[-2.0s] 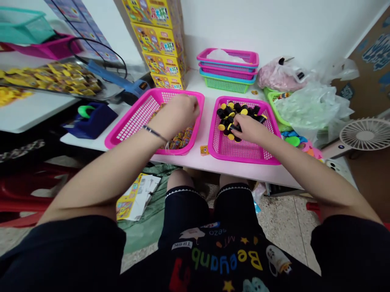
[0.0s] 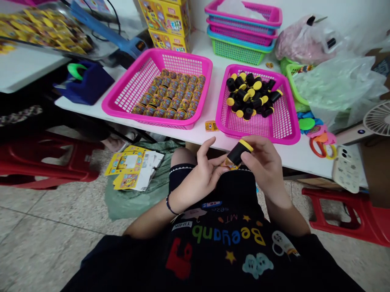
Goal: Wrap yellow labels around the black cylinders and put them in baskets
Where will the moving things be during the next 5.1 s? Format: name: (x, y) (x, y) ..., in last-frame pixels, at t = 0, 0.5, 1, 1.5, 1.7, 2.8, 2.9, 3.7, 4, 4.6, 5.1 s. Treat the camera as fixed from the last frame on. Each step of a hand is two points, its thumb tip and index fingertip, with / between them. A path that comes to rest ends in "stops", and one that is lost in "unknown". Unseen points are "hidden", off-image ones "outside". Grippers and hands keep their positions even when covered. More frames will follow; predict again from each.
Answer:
black cylinder with yellow cap: (239, 152) (245, 153) (240, 158) (246, 159) (240, 158) (228, 174) (229, 177) (227, 168) (227, 165) (225, 163) (224, 165)
yellow printed label sleeve: (229, 164) (230, 163) (229, 166) (232, 170) (228, 168) (218, 178) (218, 180) (220, 171) (221, 168) (223, 168) hidden
left hand: (225, 164)/(227, 146) (225, 166)/(217, 134) (223, 168)/(218, 138) (224, 170)/(220, 139) (223, 171)/(219, 140) (230, 186)/(225, 144) (230, 189)/(227, 145) (230, 177)/(227, 144) (230, 174)/(230, 150) (233, 173)/(211, 129) (239, 168)/(216, 126)
right hand: (241, 153)/(244, 141) (247, 154)/(246, 144) (244, 157)/(243, 148) (249, 160)/(247, 148) (240, 162)/(243, 151) (231, 183)/(227, 168) (235, 186)/(230, 168) (233, 170)/(228, 157) (231, 167)/(228, 154) (224, 173)/(220, 159) (219, 177)/(214, 167)

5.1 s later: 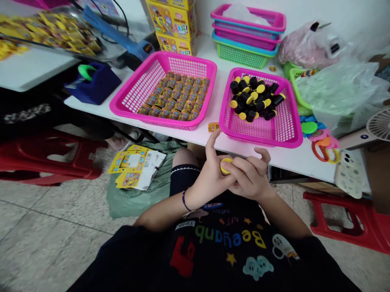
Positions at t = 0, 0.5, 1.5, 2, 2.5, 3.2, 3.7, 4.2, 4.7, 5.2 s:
black cylinder with yellow cap: hidden hidden hidden hidden (257, 124) (273, 136) (259, 153) (249, 155) (247, 156) (234, 166)
yellow printed label sleeve: hidden hidden hidden hidden hidden (214, 129) (225, 157) (235, 167) (230, 165) (224, 170)
left hand: (241, 170)/(220, 128) (242, 182)/(240, 139) unknown
right hand: (221, 178)/(216, 168) (225, 182)/(219, 174) (267, 168)/(262, 169) (259, 119)/(253, 117) (258, 129)/(253, 129) (269, 144)/(275, 130) (259, 155)/(267, 148) (253, 153)/(258, 152) (250, 155)/(258, 161) (231, 178)/(239, 150)

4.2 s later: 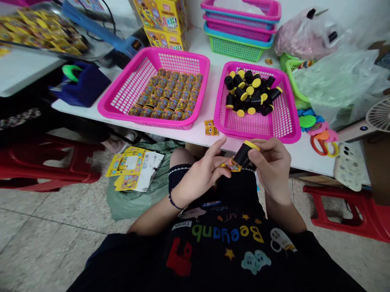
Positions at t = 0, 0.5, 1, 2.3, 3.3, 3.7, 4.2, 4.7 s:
black cylinder with yellow cap: (246, 153) (242, 154) (230, 165) (226, 163) (222, 171) (223, 168) (219, 170) (217, 171)
yellow printed label sleeve: (232, 165) (226, 164) (220, 169) (224, 168) hidden hidden hidden hidden
left hand: (232, 169)/(227, 136) (226, 174)/(218, 138) (231, 178)/(215, 132) (232, 171)/(214, 133) (243, 187)/(242, 145) (238, 172)/(226, 134) (239, 186)/(242, 137) (238, 190)/(248, 141)
right hand: (249, 151)/(255, 149) (246, 153)/(255, 159) (228, 178)/(235, 149) (224, 173)/(221, 156) (224, 188)/(225, 170) (219, 182)/(213, 174) (222, 186)/(215, 174) (223, 180)/(210, 176)

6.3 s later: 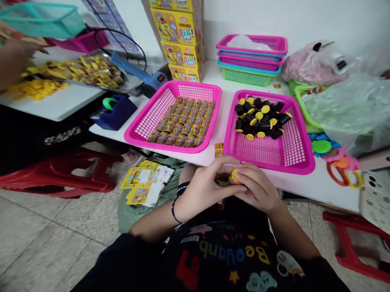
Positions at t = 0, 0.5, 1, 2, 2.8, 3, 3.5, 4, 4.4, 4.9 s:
black cylinder with yellow cap: (235, 177) (181, 89) hidden hidden hidden hidden hidden hidden hidden hidden
black cylinder with yellow cap: hidden hidden hidden (252, 134) (258, 184) (259, 181) (250, 184) (245, 195) (242, 198) (236, 197)
yellow printed label sleeve: hidden hidden hidden (220, 164) (234, 186) (235, 189) (237, 191) (230, 197) (230, 200) (228, 198)
left hand: (246, 191)/(240, 166) (189, 94)/(187, 93) unknown
right hand: (234, 188)/(234, 174) (277, 189)/(280, 178) (274, 161)/(266, 158) (254, 142)/(250, 134) (258, 190)/(260, 173) (260, 185)/(260, 171) (251, 187)/(251, 174) (245, 203)/(241, 184) (244, 213)/(243, 189) (243, 199)/(235, 197)

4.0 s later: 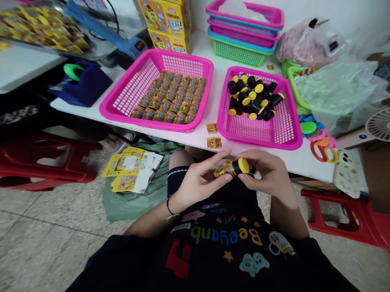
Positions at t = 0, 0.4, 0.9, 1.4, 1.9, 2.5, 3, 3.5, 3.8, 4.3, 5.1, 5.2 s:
black cylinder with yellow cap: (238, 167) (236, 170) (230, 169) (229, 165) (226, 166) (226, 175) (227, 167) (212, 139) (154, 56) hidden hidden hidden
yellow printed label sleeve: (224, 170) (225, 173) (222, 171) (228, 172) hidden hidden hidden (208, 140) hidden hidden hidden hidden
black cylinder with yellow cap: hidden hidden hidden hidden hidden hidden hidden hidden hidden hidden (267, 125) (275, 140)
left hand: (231, 177)/(234, 152) (233, 181)/(231, 166) (232, 179)/(228, 168) (234, 173)/(222, 145) (238, 173)/(234, 138) (244, 196)/(257, 157) (242, 183)/(240, 157) (226, 148)/(219, 140) (162, 61)/(161, 61) (179, 61)/(172, 62) (205, 155)/(215, 152) (206, 153)/(217, 149)
right hand: (238, 175)/(235, 156) (238, 182)/(237, 161) (237, 170)/(229, 168) (227, 176)/(221, 160) (224, 179)/(219, 171) (234, 186)/(222, 180) (229, 178)/(226, 172) (235, 161)/(248, 145) (281, 157)/(295, 150) (272, 133)/(266, 131) (269, 134)/(267, 118) (275, 149)/(276, 131)

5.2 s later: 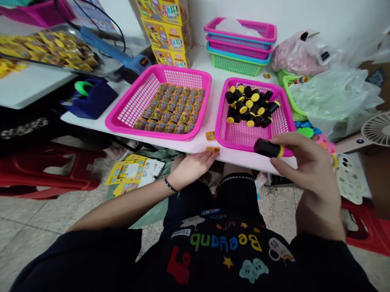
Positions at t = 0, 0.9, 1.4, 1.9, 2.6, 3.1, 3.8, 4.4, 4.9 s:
black cylinder with yellow cap: (269, 148) (253, 162) (238, 169) (244, 163) (264, 157) (260, 162) (245, 169) (236, 175) (234, 175)
yellow printed label sleeve: (213, 150) (226, 167) (230, 177) (224, 171) (230, 170) (230, 174) (229, 179) (224, 175) (229, 180)
left hand: (205, 161)/(216, 156) (232, 174)/(228, 161) (231, 178)/(224, 143) (235, 174)/(212, 153) (239, 174)/(226, 160) (233, 173)/(236, 174) (230, 178)/(228, 187) (240, 183)/(242, 175) (236, 177)/(242, 181)
right hand: (270, 157)/(269, 140) (256, 167)/(258, 152) (242, 171)/(240, 158) (245, 167)/(251, 154) (271, 160)/(273, 150) (267, 165)/(267, 153) (247, 170)/(250, 158) (238, 186)/(237, 162) (243, 172)/(235, 174)

